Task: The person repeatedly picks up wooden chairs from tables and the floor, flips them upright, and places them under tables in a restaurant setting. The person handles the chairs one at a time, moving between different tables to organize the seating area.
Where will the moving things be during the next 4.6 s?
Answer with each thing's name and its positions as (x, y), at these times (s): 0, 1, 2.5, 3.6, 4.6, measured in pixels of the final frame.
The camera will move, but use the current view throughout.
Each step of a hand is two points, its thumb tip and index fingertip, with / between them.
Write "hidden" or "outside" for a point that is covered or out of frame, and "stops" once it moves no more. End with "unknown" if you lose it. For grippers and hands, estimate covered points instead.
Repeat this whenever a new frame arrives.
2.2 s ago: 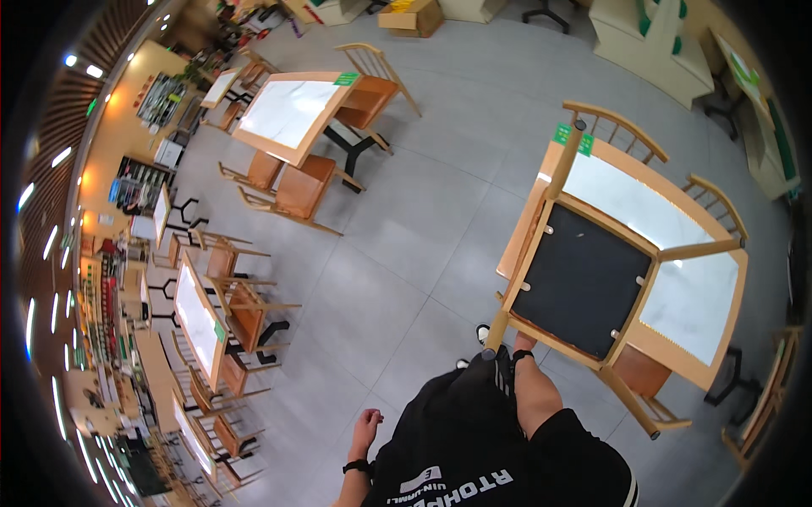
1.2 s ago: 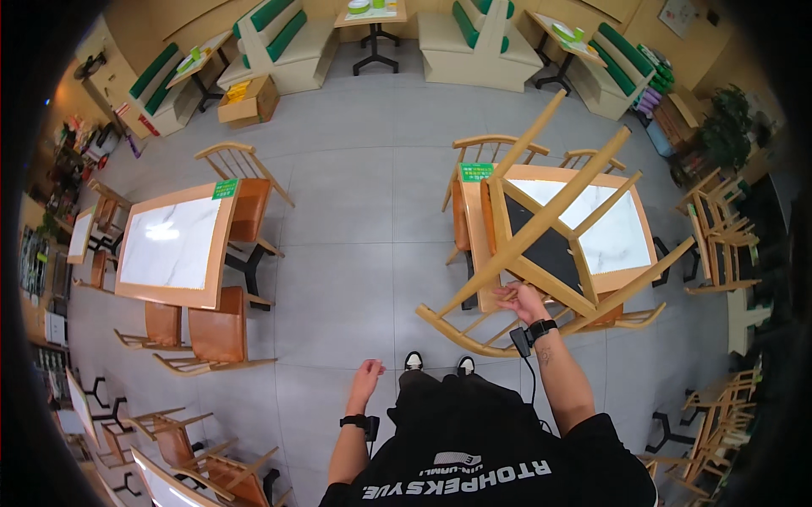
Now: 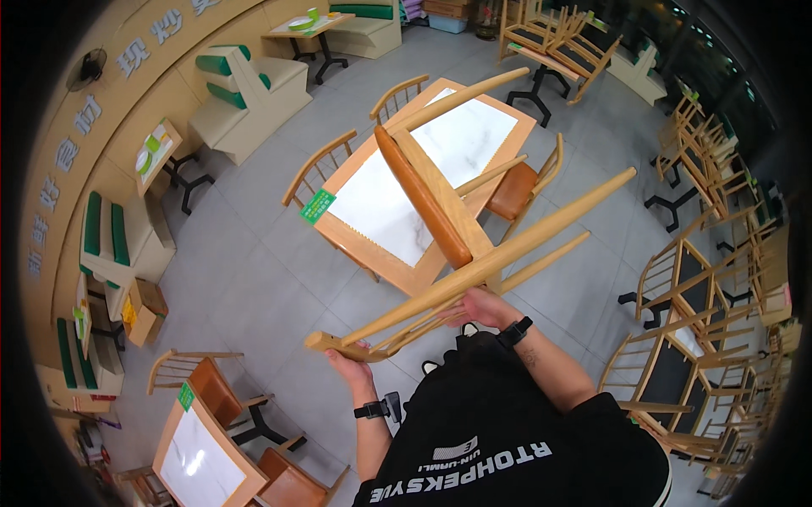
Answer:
wooden chair with orange seat: (444, 228) (453, 214) (511, 327) (481, 296) (483, 317)
left hand: (321, 353)/(338, 339) (332, 332)/(347, 318) (514, 375)/(498, 379) (501, 339)/(499, 347) (507, 331)/(489, 352)
right hand: (454, 289)/(439, 300) (428, 305)/(434, 294) (533, 369)/(540, 359) (536, 285)/(535, 284) (566, 297)/(557, 295)

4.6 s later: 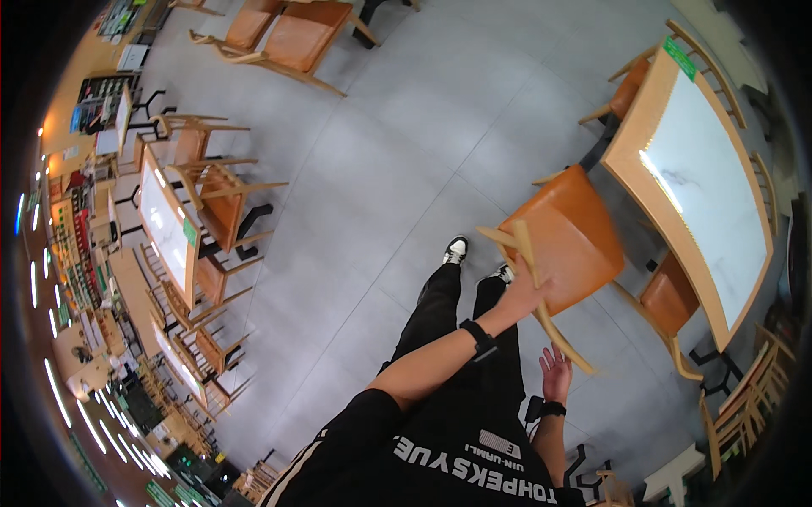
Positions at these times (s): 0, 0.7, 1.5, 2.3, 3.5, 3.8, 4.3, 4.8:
wooden chair with orange seat: (562, 247) (576, 235) (610, 226) (599, 233) stops
left hand: (548, 280)/(519, 252) (518, 266)/(507, 249) (563, 209)/(545, 202) (579, 261)/(573, 247) (665, 341)/(659, 334) (670, 372)/(665, 366) (671, 379)/(671, 372) (635, 428)/(636, 423)
right hand: (560, 358)/(562, 345) (572, 326)/(564, 322) (626, 275)/(618, 269) (552, 382)/(545, 377) (575, 425)/(573, 418) (561, 428)/(560, 421) (575, 415)/(574, 408) (566, 443)/(568, 436)

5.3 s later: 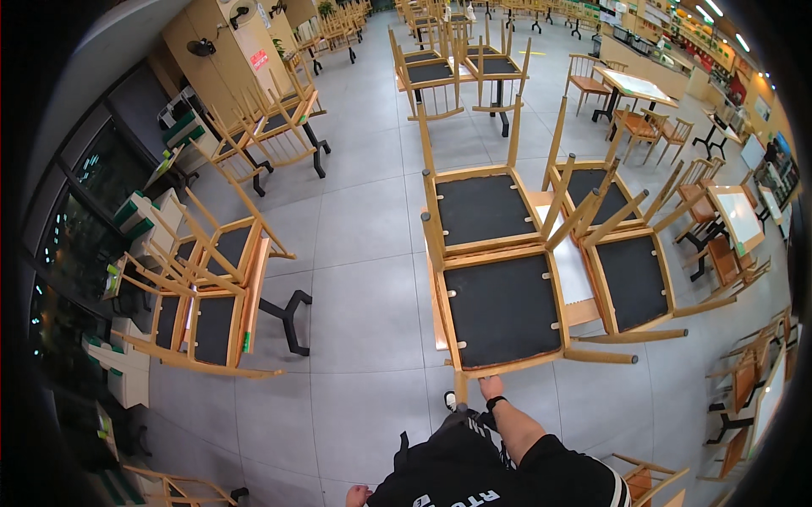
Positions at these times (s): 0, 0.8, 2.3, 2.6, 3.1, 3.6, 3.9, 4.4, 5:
wooden chair with orange seat: (504, 312) (510, 311) (502, 314) (495, 326) (472, 340) (498, 334) (517, 334) (538, 338) (539, 325)
left hand: (364, 485)/(366, 488) (347, 455)/(349, 457) (360, 448)/(361, 451) (355, 443)/(359, 446) (378, 426)/(377, 422) (380, 384)/(375, 362) (384, 378)/(385, 366) (387, 369)/(395, 363) (385, 355)/(390, 351)
right hand: (477, 377)/(486, 374) (497, 372)/(496, 373) (496, 369)/(497, 369) (486, 380)/(483, 380) (463, 399)/(459, 394) (470, 392)/(461, 387) (494, 403)/(482, 397) (483, 417)/(485, 409) (447, 385)/(461, 376)

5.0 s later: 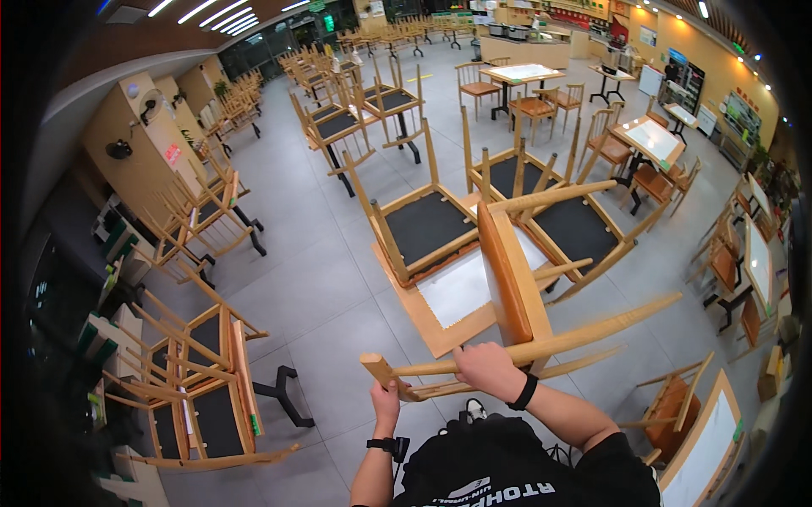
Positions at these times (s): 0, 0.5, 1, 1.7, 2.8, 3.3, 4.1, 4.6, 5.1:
wooden chair with orange seat: (511, 289) (507, 279) (479, 294) (284, 468) (472, 400) (511, 392) (497, 365) (491, 351) (492, 351)
left hand: (393, 379)/(394, 377) (383, 369)/(386, 371) (364, 408)/(363, 405) outside (500, 436)/(481, 436) (557, 431)/(558, 418) (505, 432)/(500, 425) (497, 383)/(490, 379) (491, 386)/(485, 381)
right hand: (459, 375)/(468, 361) (457, 361)/(465, 350) (445, 397)/(454, 378) outside (518, 417)/(518, 407) (570, 403)/(563, 404) (552, 385)/(556, 382) (532, 336)/(537, 336) (532, 337)/(535, 336)

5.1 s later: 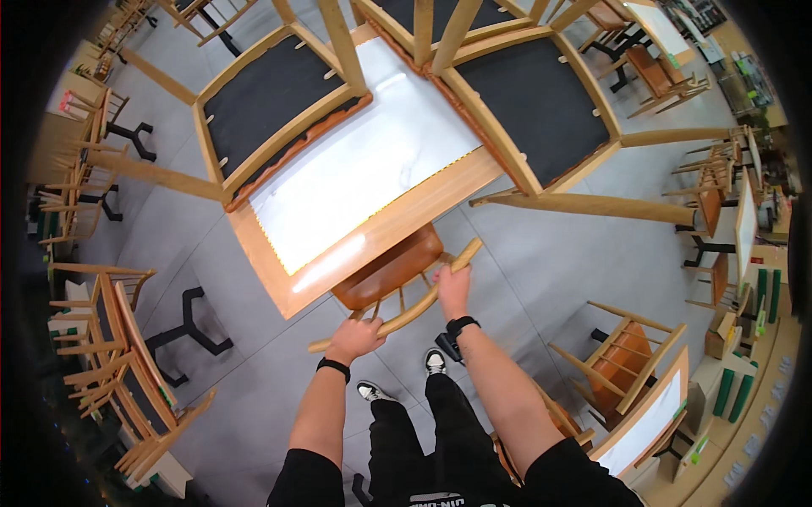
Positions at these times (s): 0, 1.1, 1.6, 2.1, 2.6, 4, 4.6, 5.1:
wooden chair with orange seat: (535, 108) (535, 108) (535, 108) (534, 109) (531, 110) (598, 90) (655, 71) (679, 80)
left hand: (384, 338)/(376, 328) (383, 343)/(372, 322) (455, 347)/(433, 344) (579, 403)/(568, 404) (556, 405)/(554, 404) (520, 316)/(504, 312) (562, 237)/(547, 226) (591, 218)/(571, 210)
right hand: (447, 266)/(454, 262) (489, 295)/(496, 292) (572, 245)/(574, 248) (512, 220)/(507, 216) (521, 202)/(518, 196) (610, 171)/(604, 181) (647, 156)/(633, 160) (652, 162)/(641, 164)

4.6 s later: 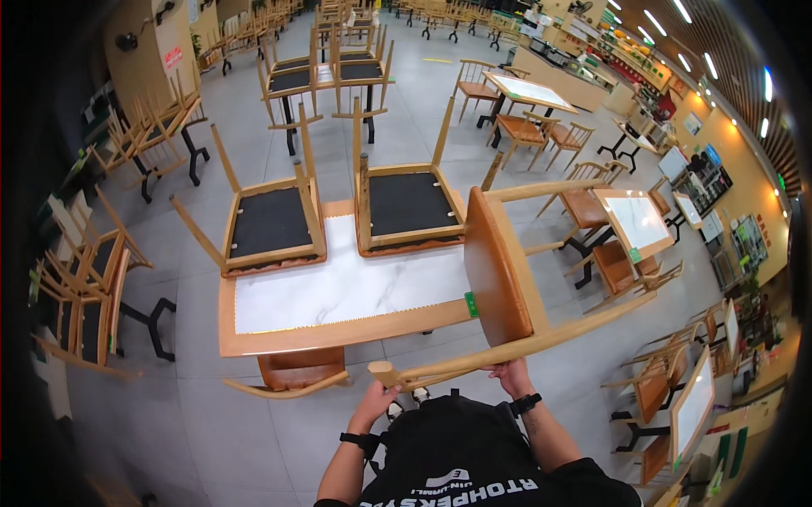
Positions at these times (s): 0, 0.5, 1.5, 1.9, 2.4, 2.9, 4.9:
wooden chair with orange seat: (501, 279) (520, 286) (553, 285) (599, 314) (591, 369) (492, 376) (453, 337)
left hand: (402, 388)/(399, 379) (417, 379)/(411, 372) (452, 384)/(436, 369) (535, 400)/(523, 387) (557, 416)/(541, 405) (493, 434)/(473, 430) (454, 389)/(443, 380)
right hand: (510, 347)/(496, 349) (517, 352)/(505, 353) (514, 364)/(523, 349) (597, 347)/(605, 337) (615, 372)/(620, 366) (537, 394)/(538, 385) (472, 365)/(473, 360)

